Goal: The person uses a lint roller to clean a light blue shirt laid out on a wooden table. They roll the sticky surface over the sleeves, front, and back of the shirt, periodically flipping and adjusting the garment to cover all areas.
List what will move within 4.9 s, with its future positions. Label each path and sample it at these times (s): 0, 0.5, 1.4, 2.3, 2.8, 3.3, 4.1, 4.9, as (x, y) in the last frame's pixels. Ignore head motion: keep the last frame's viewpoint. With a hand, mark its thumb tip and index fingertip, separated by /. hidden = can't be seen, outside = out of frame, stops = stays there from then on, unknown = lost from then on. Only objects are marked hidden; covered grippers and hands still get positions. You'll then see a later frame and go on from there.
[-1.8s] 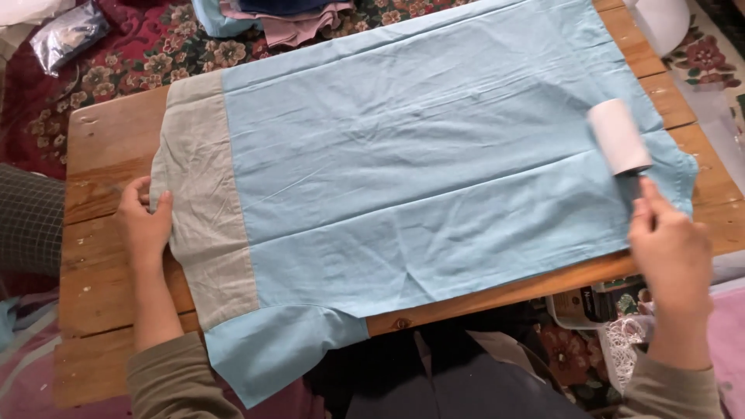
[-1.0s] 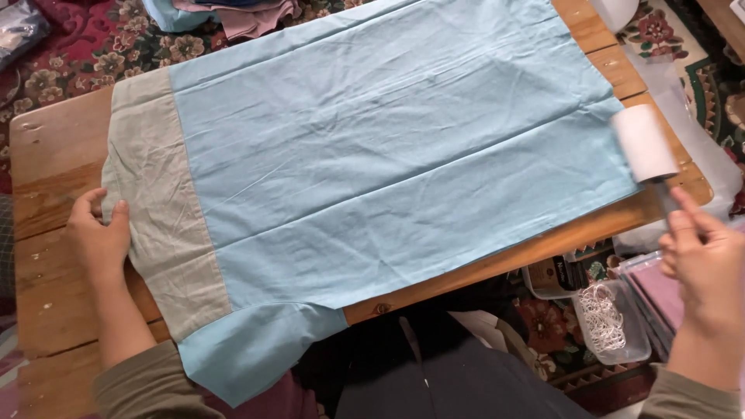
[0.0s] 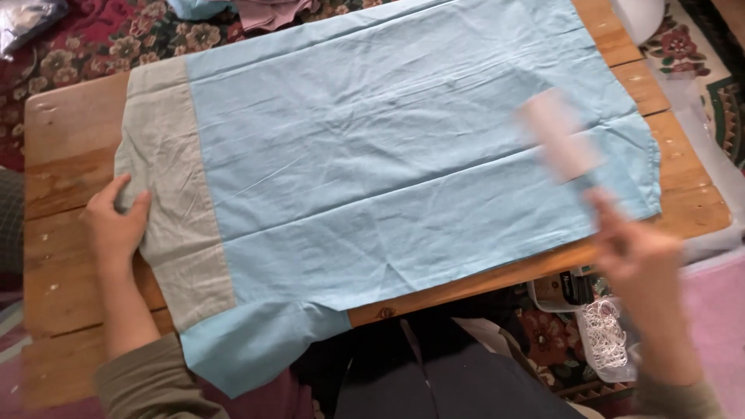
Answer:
lint roller with dark handle: (565, 147) (553, 127) (379, 225) (287, 310) (179, 194) (195, 324) (173, 208) (282, 228)
left hand: (145, 193)/(130, 176) (152, 191)/(130, 177) (147, 190)/(128, 177) (132, 191)/(125, 175) (110, 198)/(101, 176) (105, 199)/(103, 177) (107, 195)/(105, 180) (137, 196)/(93, 176)
right hand: (610, 234)/(597, 198) (576, 193)/(573, 159) (468, 214)/(409, 211) (353, 296)/(317, 278) (255, 186)/(225, 182) (299, 273)/(235, 289) (256, 188)/(213, 187) (366, 216)/(318, 214)

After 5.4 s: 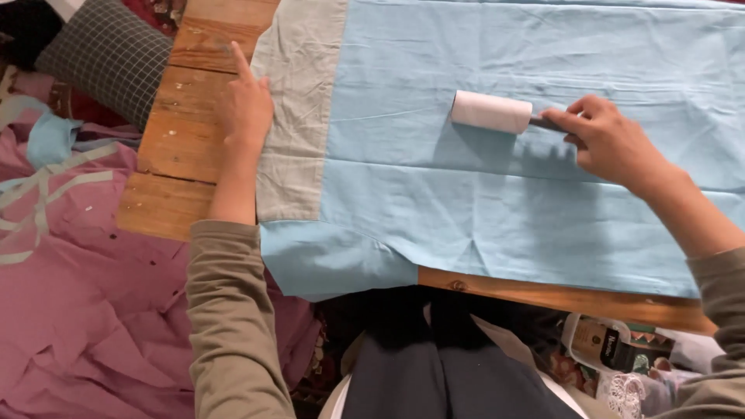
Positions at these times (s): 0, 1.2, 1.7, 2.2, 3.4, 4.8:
lint roller with dark handle: (504, 114) outside outside hidden outside hidden
light blue shirt with grey yoke: (501, 145) (501, 145) (486, 157) (491, 127) (461, 118) (518, 134)
left hand: (265, 79)/(233, 45) (282, 169)/(240, 122) (257, 300)/(262, 284) (253, 92)/(259, 57) unknown
right hand: (579, 146)/(543, 121) outside outside outside outside unknown

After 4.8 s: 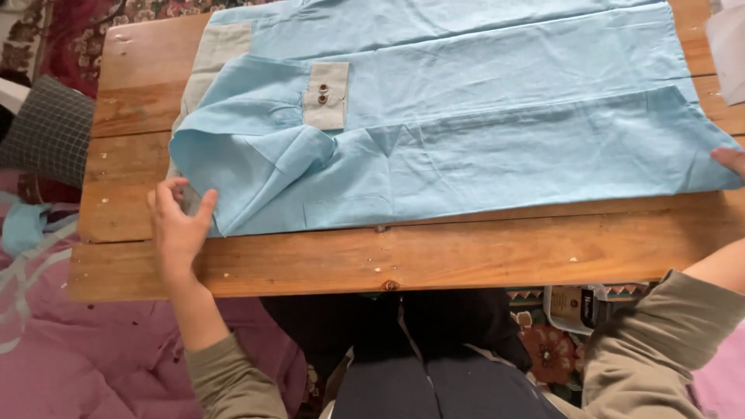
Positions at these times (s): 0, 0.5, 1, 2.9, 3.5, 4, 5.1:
lint roller with dark handle: hidden hidden hidden hidden (468, 122) (416, 151) (302, 222)
light blue shirt with grey yoke: (442, 116) (447, 114) (446, 121) (434, 103) (423, 90) (407, 84) (382, 102)
left hand: (213, 195)/(182, 185) (220, 231)/(195, 210) (190, 226)/(188, 230) (238, 200)/(190, 162) (286, 217)/(269, 196) (222, 179)/(219, 172) (219, 213)/(203, 223)

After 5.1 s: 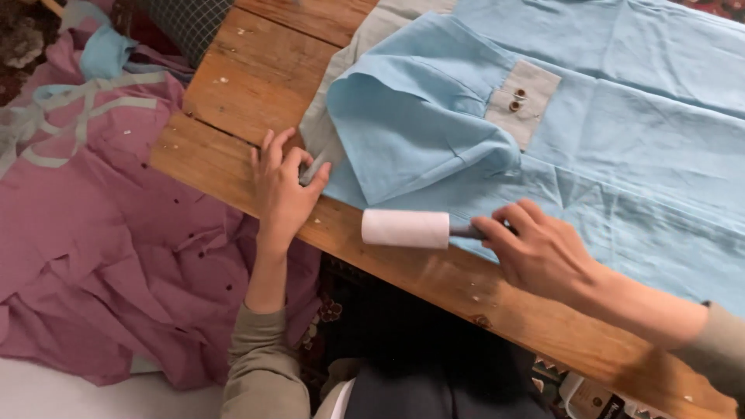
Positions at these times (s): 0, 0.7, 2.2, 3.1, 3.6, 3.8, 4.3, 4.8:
lint roller with dark handle: (419, 229) (375, 130) (593, 160) (532, 194) (516, 203) (535, 210) (604, 140) (595, 87)
light blue shirt with grey yoke: (559, 145) (553, 132) (620, 136) (641, 139) (668, 143) (687, 145) (620, 143) (591, 135)
left hand: (330, 169)/(308, 171) (326, 164)/(311, 172) (446, 87)/(492, 65) unknown
right hand: (492, 231)/(481, 218) (442, 142)/(441, 126) (625, 214)/(606, 208) (587, 231)/(582, 221) (575, 235)/(574, 223) (593, 236)/(586, 225) (632, 199)/(608, 198) (590, 170)/(586, 169)

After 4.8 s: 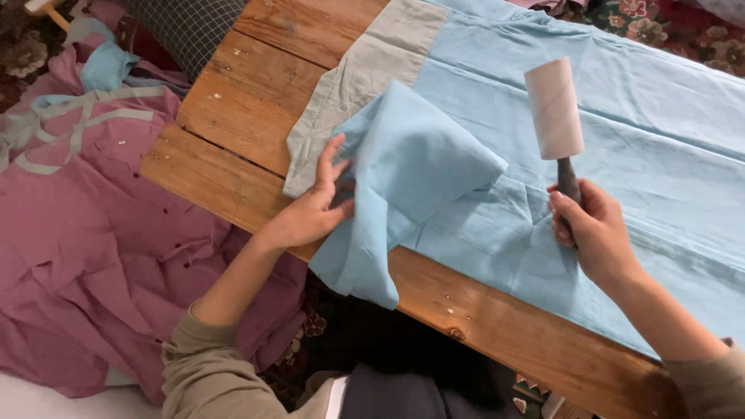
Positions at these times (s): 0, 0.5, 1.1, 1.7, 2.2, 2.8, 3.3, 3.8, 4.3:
lint roller with dark handle: (558, 122) (511, 125) (460, 156) (470, 145) (469, 107) (435, 94) (503, 118) (489, 123) (510, 105)
light blue shirt with grey yoke: (536, 169) (532, 155) (521, 165) (521, 165) (521, 165) (521, 165) (521, 165) (516, 176) (529, 166)
left hand: (358, 200)/(343, 138) (333, 205)/(322, 148) (353, 213)/(344, 171) (393, 279)/(404, 255) (447, 304)/(424, 247) (451, 299)/(423, 244) (299, 268)/(248, 255) (308, 311)/(321, 281) (382, 101)/(391, 107)
right hand: (555, 199)/(552, 197) (540, 200)/(535, 168) (509, 214)/(504, 178) (512, 218)/(503, 185) (525, 173)/(509, 146) (485, 149)/(473, 126) (545, 174)/(542, 145) (539, 173)/(533, 148) (552, 166)/(548, 140)

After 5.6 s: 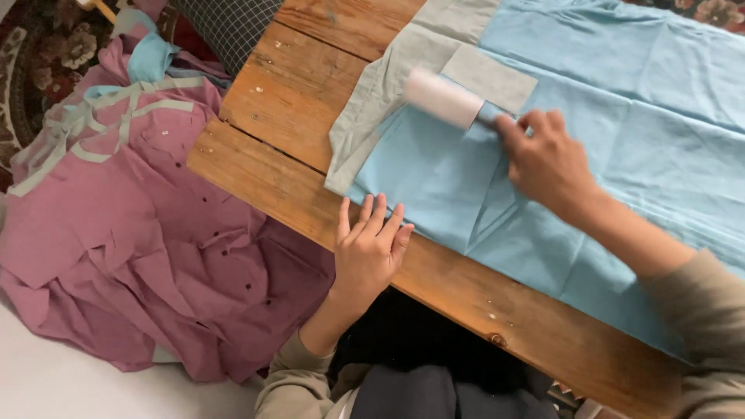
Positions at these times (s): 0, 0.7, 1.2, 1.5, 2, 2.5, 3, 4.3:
lint roller with dark handle: (453, 102) (509, 77) (518, 132) (514, 174) outside outside outside outside
light blue shirt with grey yoke: (594, 157) (594, 157) (594, 157) (594, 157) (594, 157) (594, 157) (594, 157) (609, 231)
left hand: (413, 228)/(403, 208) (437, 242)/(396, 207) (440, 246)/(378, 179) (441, 246)/(377, 180) (374, 228)/(382, 191) (320, 199)/(356, 191) (318, 192)/(348, 194) (418, 41)/(397, 28)
right hand: (509, 148)/(500, 124) (553, 139)/(547, 116) (559, 202)/(545, 167) (563, 245)/(552, 210) outside outside outside outside

